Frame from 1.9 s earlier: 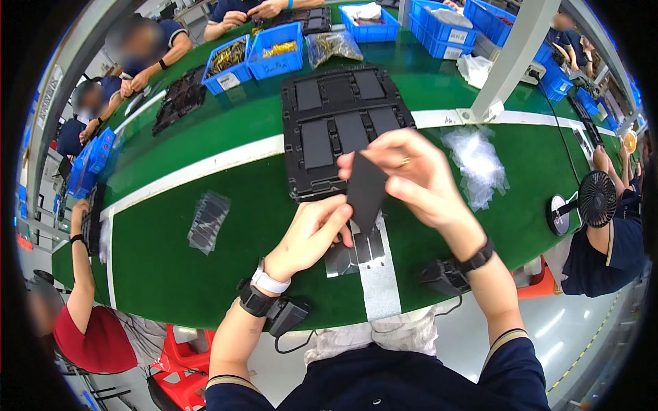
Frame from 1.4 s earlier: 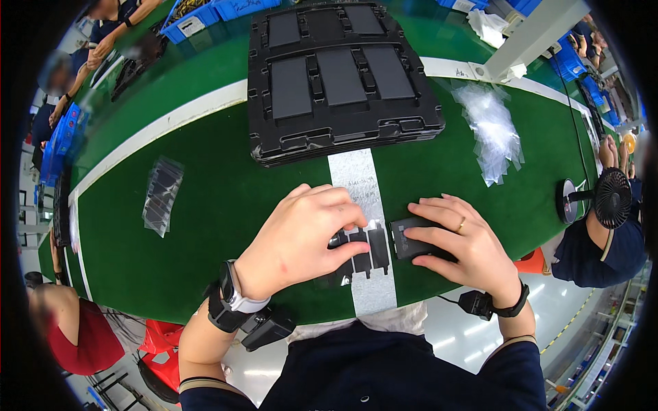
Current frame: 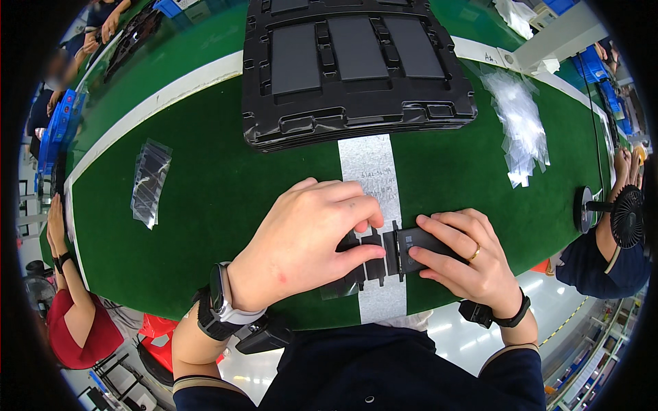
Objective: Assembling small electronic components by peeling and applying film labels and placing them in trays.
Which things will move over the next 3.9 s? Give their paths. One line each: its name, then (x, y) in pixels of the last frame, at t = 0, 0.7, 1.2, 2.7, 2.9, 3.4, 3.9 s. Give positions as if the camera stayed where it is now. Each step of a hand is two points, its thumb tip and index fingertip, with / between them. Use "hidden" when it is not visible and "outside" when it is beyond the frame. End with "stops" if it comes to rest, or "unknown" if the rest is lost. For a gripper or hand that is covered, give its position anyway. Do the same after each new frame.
flat black battery: (427, 249) (399, 178) (357, 157) (399, 213) (395, 194) (389, 185) (395, 188)
clear film sheet with black labels: (360, 261) (359, 148) (335, 60) (363, 118) (377, 119) (369, 117) (375, 126)
left hand: (374, 253)/(367, 229) (210, 124)/(334, 112) (345, 152)/(336, 126) (327, 157)/(340, 145) (332, 156)/(345, 138) (336, 162)/(344, 142) (339, 158)/(348, 141)
right hand: (425, 272)/(418, 251) (416, 181)/(407, 126) (388, 147)/(380, 113) (403, 189)/(382, 167) (399, 185)/(386, 171) (392, 173)/(382, 160) (398, 172)/(389, 162)

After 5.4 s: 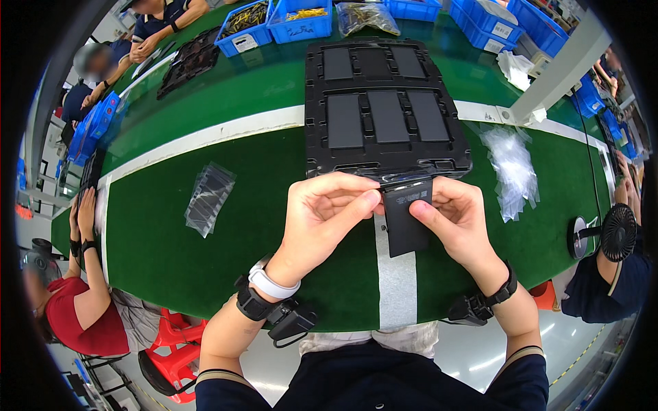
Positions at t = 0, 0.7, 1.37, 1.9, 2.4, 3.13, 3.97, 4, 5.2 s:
flat black battery: (408, 217) (407, 200) (387, 204) (375, 202) (378, 214) (380, 214) (380, 222) (380, 220) (390, 217)
clear film sheet with black labels: (396, 175) (405, 169) (384, 167) (444, 125) stops
left hand: (371, 197)/(377, 186) (390, 227)/(390, 186) (378, 203)/(375, 195) (370, 188)/(374, 179) (377, 201)/(382, 189) (379, 201)/(395, 208) (386, 214)/(384, 229) (384, 209)/(382, 226) (382, 213)/(380, 176)
right hand: (411, 207)/(403, 201) (408, 194)/(403, 190) (404, 192)/(407, 197) (406, 192)/(395, 195) (399, 209)/(404, 212) (397, 213)/(393, 176) (403, 216)/(408, 219) (405, 220)/(407, 220) (398, 202)/(394, 180)

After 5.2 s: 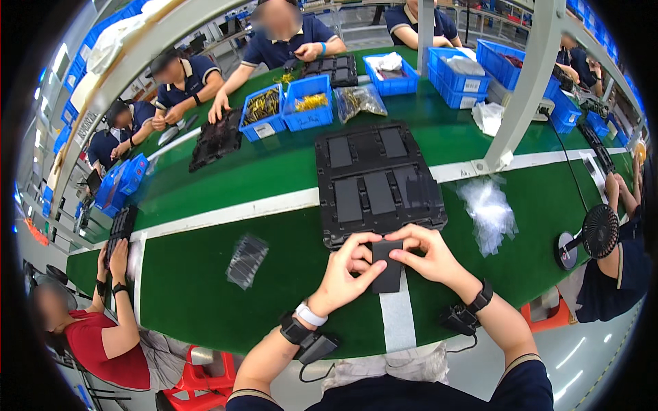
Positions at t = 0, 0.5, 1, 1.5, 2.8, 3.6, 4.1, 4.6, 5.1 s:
flat black battery: (387, 266) (387, 161) (366, 146) stops
clear film sheet with black labels: (422, 191) (423, 190) (425, 190) (426, 189) (374, 247) (377, 262) (375, 263) (386, 291) (392, 290)
left hand: (380, 264)/(377, 236) (386, 261)/(385, 239) (391, 259)/(393, 254) (388, 254)/(390, 250) (371, 259)/(369, 243) (365, 259)/(365, 249) (366, 258)/(364, 245) (379, 285)/(385, 269) (386, 283)/(390, 271)
right hand: (392, 254)/(387, 238) (390, 152)/(384, 129) (380, 182)/(382, 164) (432, 211)/(432, 187) (385, 246)/(385, 229) (385, 244)/(380, 234) (380, 251)/(381, 244) (410, 214)/(409, 214) unknown

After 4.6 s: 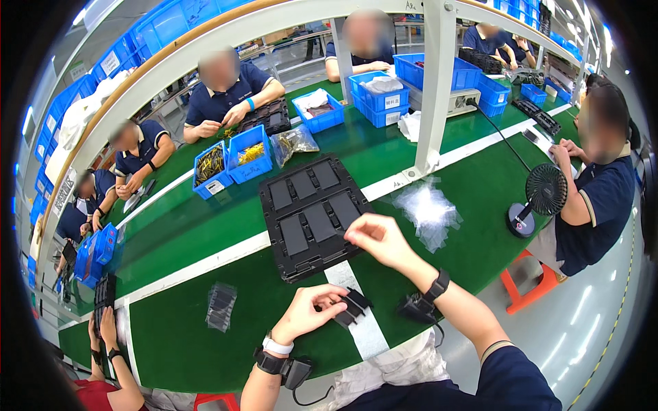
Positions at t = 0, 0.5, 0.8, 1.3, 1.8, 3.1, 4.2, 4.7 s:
flat black battery: (280, 194) (280, 194) (280, 194) (280, 194) (282, 194) (320, 285) (320, 278) (319, 279)
left hand: (342, 303)/(343, 288) (346, 300)/(347, 288) (344, 300)/(346, 290) (352, 301)/(348, 293) (353, 307)/(353, 299) (331, 282)/(325, 270) (309, 277)/(305, 270) (305, 280)/(303, 277)

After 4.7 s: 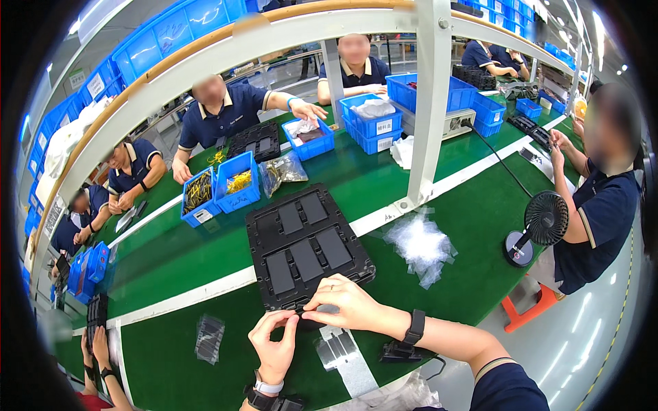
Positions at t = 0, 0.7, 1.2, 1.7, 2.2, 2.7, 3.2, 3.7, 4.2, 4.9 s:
flat black battery: (306, 317) (306, 317) (306, 318) (306, 319) (305, 317) (307, 319) (306, 314) (308, 322) (314, 314) (367, 340)
left hand: (293, 317)/(291, 314) (294, 314)/(290, 308) (294, 312)/(290, 307) (292, 312)/(290, 309) (289, 312)/(288, 308) (290, 313)/(289, 311) (311, 320)/(319, 311) (310, 326)/(324, 325) (320, 326)/(324, 321) (345, 355)/(342, 340)
right hand: (307, 318)/(310, 310) (308, 313)/(310, 304) (310, 311)/(309, 302) (309, 314)/(312, 306) (308, 314)/(310, 306) (307, 315)/(313, 308) (314, 306)/(307, 284) (323, 305)/(309, 297) (337, 313)/(322, 273) (382, 353)/(371, 341)

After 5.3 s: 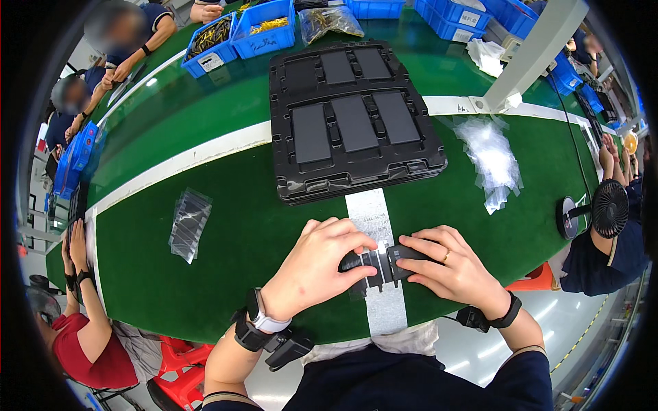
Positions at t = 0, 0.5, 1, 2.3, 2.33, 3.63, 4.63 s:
flat black battery: (411, 260) (410, 258) (347, 204) (349, 224) (347, 224) (351, 231) (345, 208)
clear film sheet with black labels: (368, 270) (371, 267) (345, 161) (341, 159) (340, 160) (360, 178) (482, 129)
left hand: (372, 272)/(372, 250) (370, 270)/(372, 247) (336, 217)/(328, 187) (334, 215)/(325, 195) (335, 214)/(327, 192) (331, 219)/(332, 210) (344, 203)/(350, 185)
right hand: (414, 281)/(405, 262) (411, 278)/(403, 262) (353, 208)/(348, 188) (349, 215)/(349, 211) (348, 221)/(346, 213) (350, 231)/(338, 211) (365, 201)/(356, 180)

